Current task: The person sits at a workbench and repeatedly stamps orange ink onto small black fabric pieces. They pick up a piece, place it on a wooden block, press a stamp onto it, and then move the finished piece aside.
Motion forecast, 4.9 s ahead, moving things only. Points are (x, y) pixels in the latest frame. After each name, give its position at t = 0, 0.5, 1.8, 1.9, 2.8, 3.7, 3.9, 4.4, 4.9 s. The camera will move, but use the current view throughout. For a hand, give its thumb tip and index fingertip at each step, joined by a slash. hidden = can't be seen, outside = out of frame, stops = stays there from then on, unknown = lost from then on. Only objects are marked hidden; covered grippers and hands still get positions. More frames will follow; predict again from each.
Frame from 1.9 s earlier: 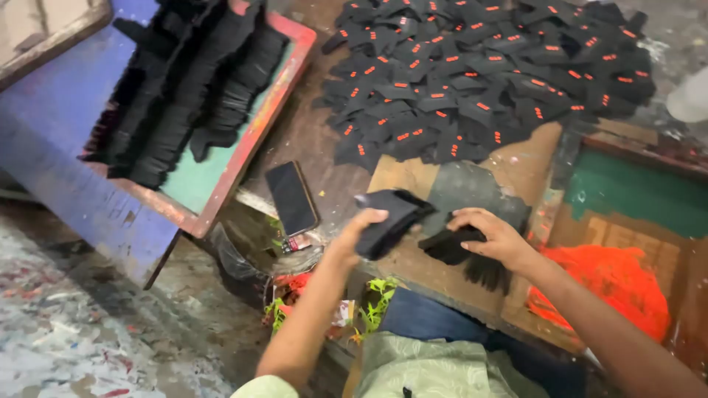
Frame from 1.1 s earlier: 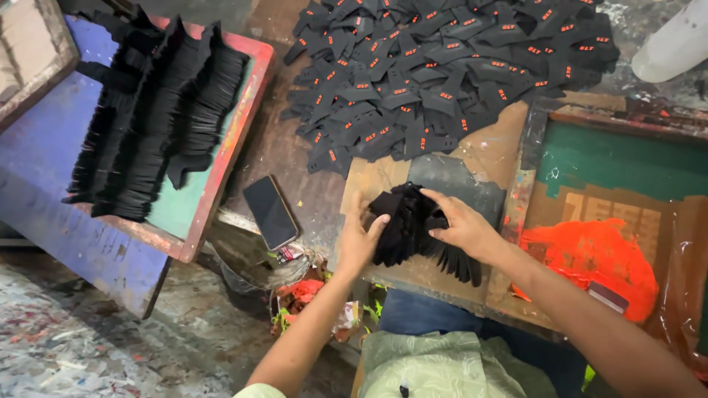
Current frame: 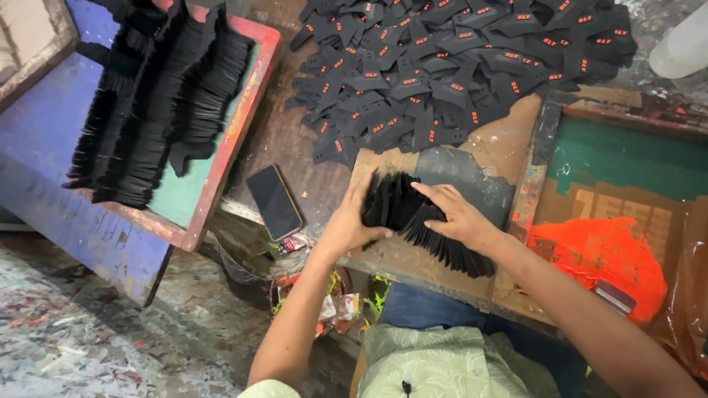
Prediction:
stack of black fabric pieces: (423, 221) (420, 219) (425, 218) (425, 217) (429, 214) (441, 218) (432, 207) (431, 202) (439, 210)
left hand: (389, 236)/(369, 171) (389, 226)/(366, 168) (361, 217)/(370, 151) (360, 211)/(373, 158) (375, 230)/(385, 161) (397, 237)/(417, 191) (392, 218)/(410, 169) (399, 221)/(409, 156) (412, 229)/(417, 180)
right hand: (427, 228)/(415, 183) (421, 226)/(409, 184) (449, 268)/(455, 212) (448, 264)/(456, 211) (446, 253)/(461, 202) (452, 255)/(460, 213) (444, 241)/(456, 201) (424, 239)/(459, 198) (442, 234)/(460, 192)

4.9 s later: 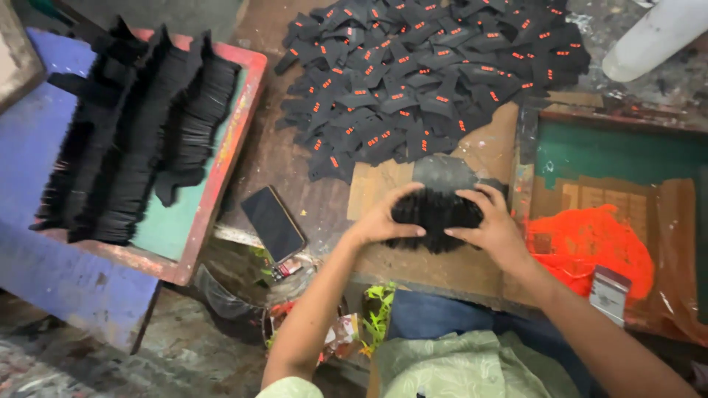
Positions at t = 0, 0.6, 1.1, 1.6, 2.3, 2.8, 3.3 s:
stack of black fabric pieces: (436, 218) (424, 206) (423, 203) (427, 201) (375, 201) (390, 201) (390, 201)
wooden printing screen with orange ink: (619, 216) (619, 216) (619, 216) (619, 216) (619, 216) (704, 217) (591, 226)
small squeegee: (608, 293) (608, 293) (608, 293) (608, 293) (608, 293) (613, 256) (571, 248)
left hand: (420, 234)/(420, 186) (392, 213)/(374, 178) (384, 202)/(330, 166) (420, 223)/(407, 171) (458, 193)/(444, 171) (532, 277)/(497, 239) (509, 262)/(493, 239)
right hand: (450, 236)/(463, 193) (458, 218)/(455, 178) (463, 225)/(461, 184) (457, 221)/(458, 184) (571, 296)/(581, 268) (615, 281)/(608, 254) (576, 236)/(572, 249)

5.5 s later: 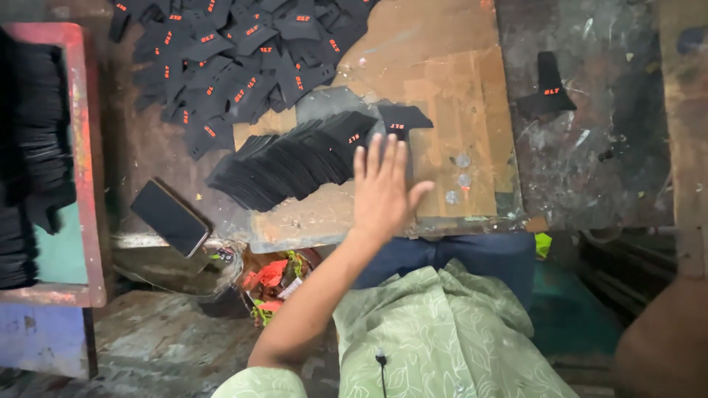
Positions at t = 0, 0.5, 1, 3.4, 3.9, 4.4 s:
wooden printing screen with orange ink: hidden hidden (681, 121) hidden hidden (644, 119)
black fabric piece with orange logo: (399, 123) (450, 146) (444, 142) hidden hidden hidden
black fabric piece with orange logo: (353, 136) (353, 136) (353, 136) hidden (384, 133) (442, 145)
left hand: (434, 187)/(401, 144) (483, 224)/(458, 177) (447, 190)/(454, 168) (352, 120)/(327, 90) (419, 193)/(391, 153) (465, 229)/(455, 179)

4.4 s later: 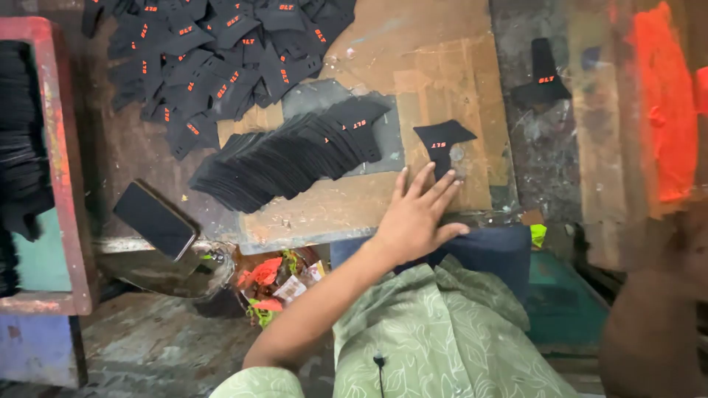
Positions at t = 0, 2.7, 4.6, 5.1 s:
black fabric piece with orange logo: (361, 123) (435, 138) hidden hidden
black fabric piece with orange logo: hidden (344, 120) (351, 122) (381, 131)
left hand: (466, 230)/(455, 179) (460, 226)/(445, 169) (397, 180)/(358, 139) (423, 192)/(383, 149)

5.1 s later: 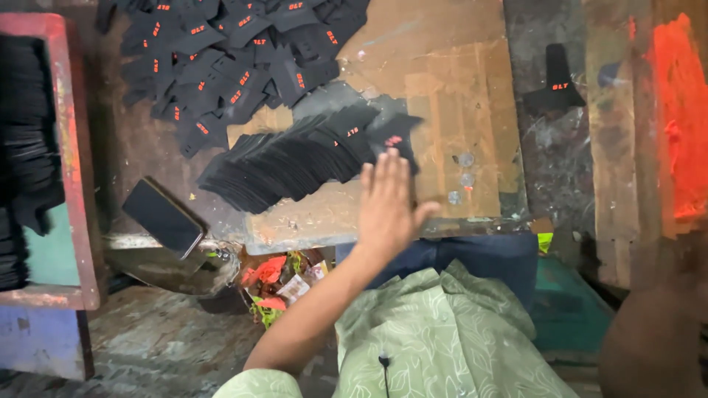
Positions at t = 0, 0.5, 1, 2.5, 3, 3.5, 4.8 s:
wooden printing screen with orange ink: hidden (658, 129) (559, 98) hidden (648, 124) (558, 96) hidden
black fabric piece with orange logo: (394, 137) (454, 145) hidden hidden hidden hidden hidden
black fabric piece with orange logo: (354, 129) (354, 129) (354, 129) (366, 129) (451, 144) hidden (447, 131)
left hand: (436, 200)/(397, 156) (473, 236)/(462, 180) (420, 187)/(393, 162) (423, 190)/(381, 150) (475, 249)/(467, 193) (422, 187)/(394, 161) (415, 110)/(408, 104)

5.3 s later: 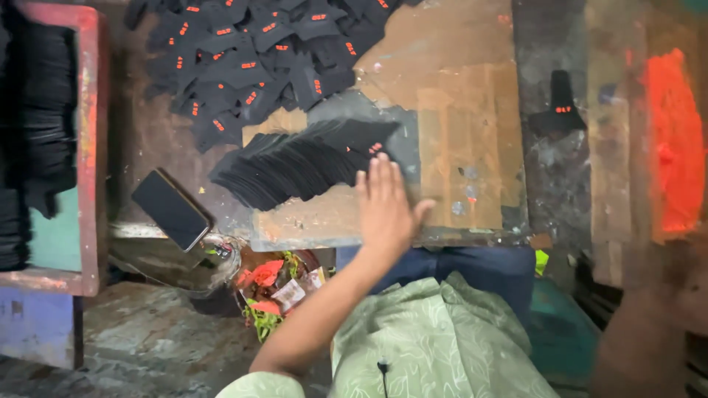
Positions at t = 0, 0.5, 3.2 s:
black fabric piece with orange logo: (375, 143) (462, 156) hidden
black fabric piece with orange logo: hidden (357, 144) (459, 150)
left hand: (431, 199)/(388, 158) (481, 251)/(471, 192) (476, 250)/(471, 187)

